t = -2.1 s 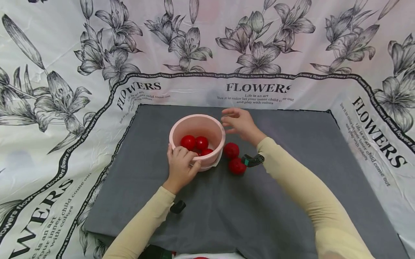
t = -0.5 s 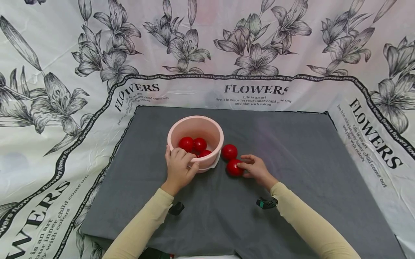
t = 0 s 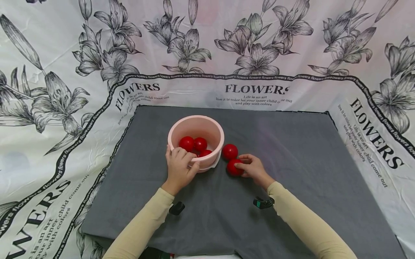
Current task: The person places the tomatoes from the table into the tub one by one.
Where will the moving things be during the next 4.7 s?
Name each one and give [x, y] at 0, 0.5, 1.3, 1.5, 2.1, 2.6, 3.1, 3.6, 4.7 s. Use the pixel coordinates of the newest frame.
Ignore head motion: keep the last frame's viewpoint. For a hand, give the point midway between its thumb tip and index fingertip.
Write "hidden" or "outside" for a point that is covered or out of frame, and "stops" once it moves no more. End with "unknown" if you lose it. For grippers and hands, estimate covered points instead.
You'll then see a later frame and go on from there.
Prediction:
red tomato: [235, 168] [235, 167] [236, 167] [237, 160] [235, 130] [215, 126] [199, 134] [199, 135] [209, 145]
right hand: [239, 161] [238, 161] [239, 159] [242, 153] [239, 124] [218, 119] [201, 130] [200, 130] [229, 112]

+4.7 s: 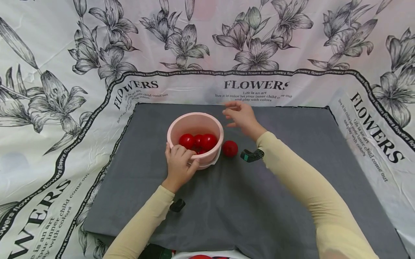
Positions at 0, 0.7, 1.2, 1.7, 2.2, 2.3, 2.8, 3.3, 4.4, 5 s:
red tomato: [230, 149] [230, 149] [230, 149] [230, 149] [228, 149] [228, 149] [228, 149] [233, 147] [212, 118] [193, 130]
right hand: [228, 109] [257, 122] [252, 134] [237, 142] [231, 142] [231, 142] [231, 142] [237, 140] [216, 111] [196, 124]

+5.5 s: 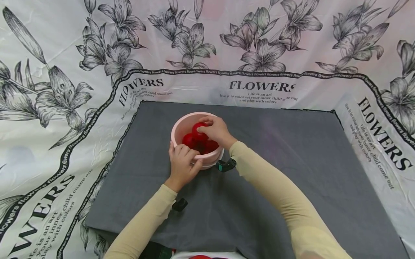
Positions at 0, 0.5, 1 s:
right hand: [203, 125] [205, 123] [213, 118]

